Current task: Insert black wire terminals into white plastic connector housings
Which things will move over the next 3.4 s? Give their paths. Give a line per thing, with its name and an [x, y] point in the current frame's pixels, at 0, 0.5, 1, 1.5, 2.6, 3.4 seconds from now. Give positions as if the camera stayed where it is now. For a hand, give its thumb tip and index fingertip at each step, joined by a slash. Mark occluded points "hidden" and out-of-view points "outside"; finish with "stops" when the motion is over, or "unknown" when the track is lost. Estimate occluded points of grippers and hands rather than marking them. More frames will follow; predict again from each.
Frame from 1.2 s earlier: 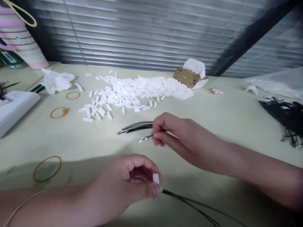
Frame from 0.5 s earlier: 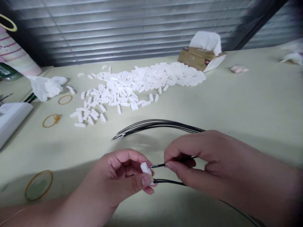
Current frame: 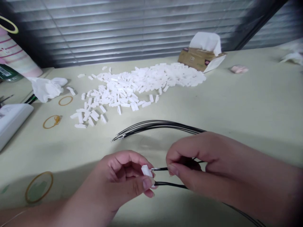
white plastic connector housing with attached black wires: [148, 175] [151, 178] [152, 177] [152, 178] [152, 180] [151, 184]
black wires with metal terminals: [163, 169] [164, 171] [164, 172] [163, 173] [161, 174] [158, 178]
left hand: [157, 177]/[151, 172] [159, 183]/[155, 174] [158, 184]/[155, 174] [158, 188]/[154, 177] [161, 188]/[157, 178] [165, 211]/[155, 184]

